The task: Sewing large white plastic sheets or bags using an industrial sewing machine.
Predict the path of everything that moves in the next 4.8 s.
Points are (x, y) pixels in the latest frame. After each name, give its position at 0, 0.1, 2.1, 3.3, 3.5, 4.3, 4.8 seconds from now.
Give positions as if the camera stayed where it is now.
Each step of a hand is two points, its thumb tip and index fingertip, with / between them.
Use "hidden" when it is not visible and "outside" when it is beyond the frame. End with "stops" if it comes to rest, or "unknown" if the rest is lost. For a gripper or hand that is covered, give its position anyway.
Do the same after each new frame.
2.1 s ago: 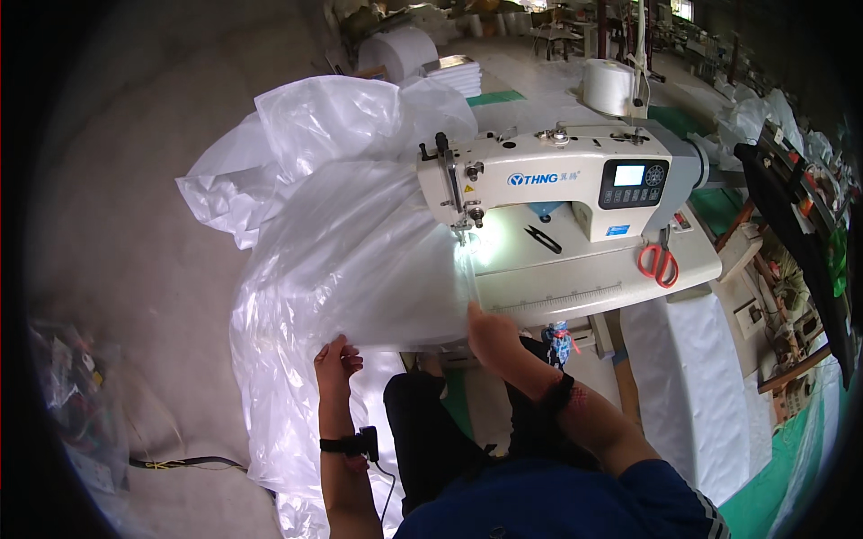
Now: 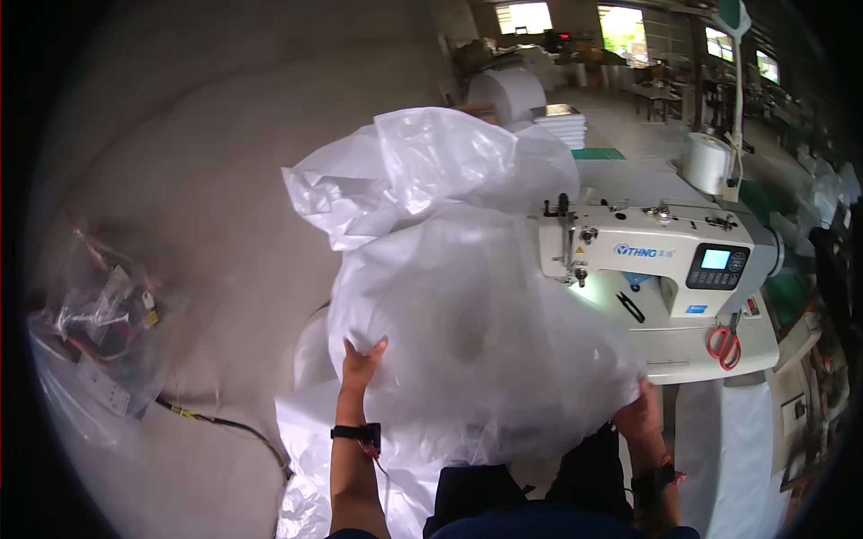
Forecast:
large white plastic bag: (465, 330) (460, 326) (431, 370) (294, 411) stops
white woven plastic sheet: (728, 451) (728, 451) (728, 451) (746, 480) (746, 477) (779, 455) (763, 461)
white woven plastic sheet: hidden hidden hidden hidden hidden (734, 468) (718, 479)
left hand: (384, 342)/(343, 331) (398, 350)/(373, 349) (373, 323)/(373, 311) (570, 409)/(571, 401) (572, 437)/(576, 431) (669, 451)/(667, 433) (671, 458)/(669, 453)
right hand: (644, 374)/(622, 362) (632, 381)/(616, 367) (664, 464)/(667, 458) unknown

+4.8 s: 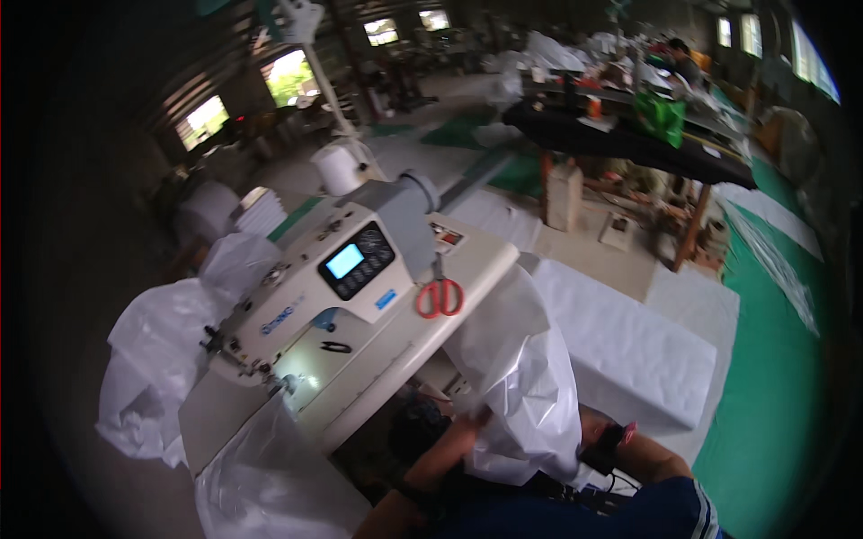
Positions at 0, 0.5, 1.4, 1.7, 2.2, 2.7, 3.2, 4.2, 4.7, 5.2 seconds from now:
large white plastic bag: (270, 478) (270, 478) (270, 478) (270, 478) (270, 478) (270, 478) (270, 478) outside stops
white woven plastic sheet: (519, 377) (264, 372) (292, 503) (292, 513) (272, 504) (276, 511) (273, 502) (276, 506) (272, 508) (279, 504)
white woven plastic sheet: (539, 391) (579, 321) (540, 350) stops
left hand: (482, 413)/(484, 407) (145, 451)/(147, 444) outside outside (237, 523)/(223, 508) (295, 415)/(284, 402) (284, 399)/(271, 390) (281, 394)/(285, 398) (281, 392)/(286, 393) (291, 390)/(295, 392)
right hand: (525, 425)/(525, 412) (657, 296)/(660, 296) (448, 390)/(448, 390) (342, 503)/(351, 506) (356, 501)/(371, 497) (370, 490)/(377, 494) (360, 485)/(371, 490) (292, 404)/(290, 397) (315, 443)/(319, 440) (298, 393)/(305, 403)

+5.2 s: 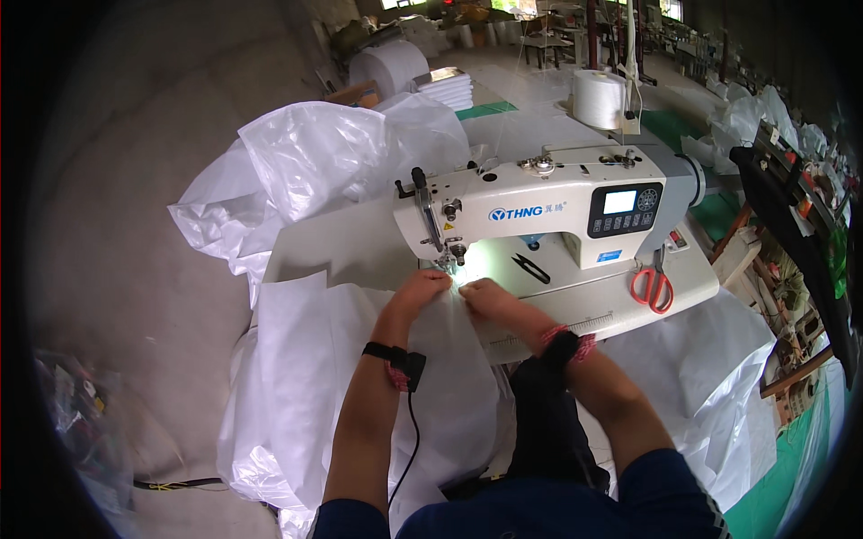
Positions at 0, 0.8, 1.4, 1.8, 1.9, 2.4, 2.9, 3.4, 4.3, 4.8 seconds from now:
large white plastic bag: (245, 451) (249, 461) (252, 459) (248, 462) (247, 464) (250, 468) (247, 458) (254, 468) (253, 463) (243, 449)
white woven plastic sheet: (357, 391) (351, 394) (353, 388) (349, 389) (350, 391) (351, 386) (351, 381) (352, 388) (348, 378) (338, 374)
left hand: (450, 281)/(449, 284) (448, 287)/(438, 277) (450, 296)/(450, 282) (444, 296)/(445, 288) (441, 299)/(445, 291) (461, 316)/(455, 303) (456, 310)/(454, 297) (460, 324)/(458, 309) (436, 287)/(438, 276) (435, 276)/(430, 272)
right hand: (461, 290)/(459, 303) (457, 315)/(458, 305) (451, 314)/(453, 314) (454, 320)/(457, 306) (457, 328)/(461, 308) (472, 337)/(470, 326) (468, 244)/(462, 249) (468, 244)/(463, 256) (523, 309)/(524, 304) (517, 286)/(523, 278)

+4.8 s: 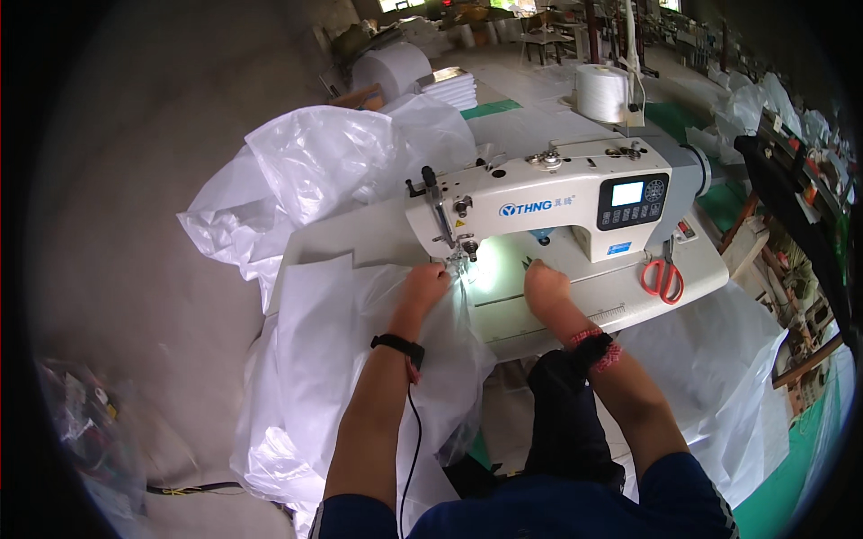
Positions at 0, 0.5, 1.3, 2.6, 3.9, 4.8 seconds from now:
large white plastic bag: (259, 451) (262, 426) (261, 454) (268, 423) (272, 413) (299, 477)
white woven plastic sheet: (353, 375) (359, 367) (354, 374) (372, 361) (359, 359) (348, 384)
black thread snips: (530, 265) (460, 275) (536, 253) (554, 253) stops
left hand: (447, 274)/(442, 270) (448, 274)/(447, 276) (413, 291)/(406, 275) (335, 409)/(339, 396) (312, 396)/(311, 388) (407, 465)/(390, 448)
right hand: (529, 281)/(535, 273) (468, 292)/(471, 285) (542, 272)/(548, 265) (438, 396)/(440, 390) (384, 464)/(379, 465) (427, 487)/(429, 493)

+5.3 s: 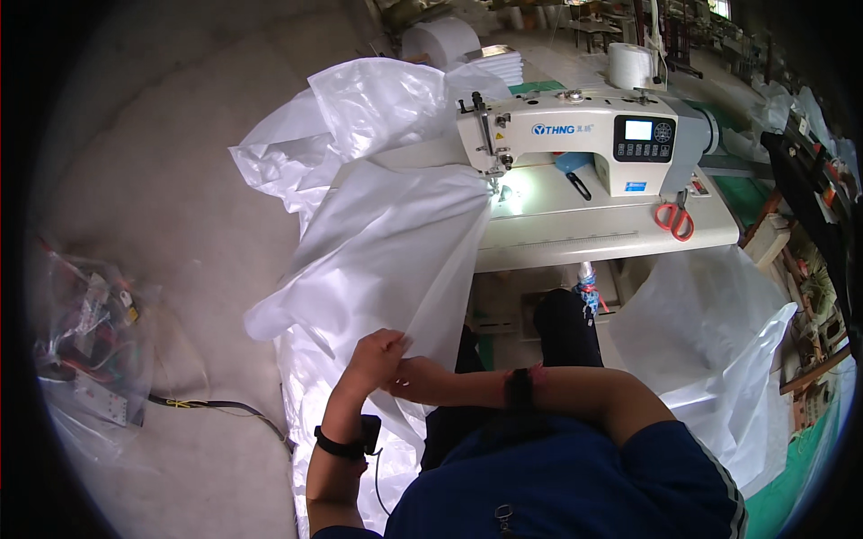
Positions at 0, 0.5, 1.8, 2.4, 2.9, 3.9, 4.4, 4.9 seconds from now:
large white plastic bag: (310, 371) (308, 376) (313, 404) (307, 303) (306, 290) (315, 307) (309, 322) (319, 266)
white woven plastic sheet: (380, 269) (377, 280) (388, 292) (406, 278) (408, 252) (414, 243) (409, 233) (404, 199)
left hand: (406, 343)/(404, 347) (405, 349)/(407, 337) (470, 381)/(459, 382) (495, 357)/(487, 361) (500, 311)/(496, 309) (390, 247)/(380, 233) (399, 263)/(384, 247) (366, 248)/(358, 230)
right hand: (390, 390)/(387, 386) (395, 398)/(386, 391) (507, 292)/(512, 287) (503, 265)/(510, 241) (503, 268)/(510, 242) (505, 223)/(506, 219) (465, 298)/(460, 302) (410, 254)/(412, 250)

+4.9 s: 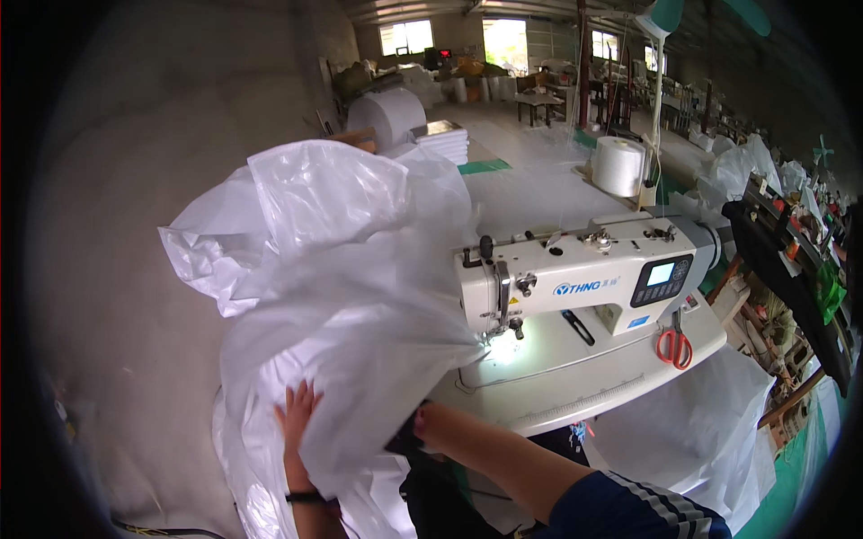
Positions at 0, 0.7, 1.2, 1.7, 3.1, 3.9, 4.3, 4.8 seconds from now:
large white plastic bag: (270, 418) (316, 516) (348, 511) (340, 521) (334, 493) (331, 483) (315, 530) outside
white woven plastic sheet: (364, 337) (357, 391) (347, 381) (344, 382) (354, 389) (376, 381) (377, 415) (371, 449)
left hand: (330, 411)/(316, 385) (321, 428)/(307, 406) (321, 455)/(321, 445) (317, 452)/(316, 448) (347, 429)/(349, 413) (336, 420)/(337, 411) (424, 527)/(420, 528) outside
right hand: (384, 417)/(382, 405) (385, 500)/(377, 496) (397, 509)/(401, 515) (341, 465)/(343, 457) (400, 472)/(398, 477) outside (470, 521)/(467, 510) outside

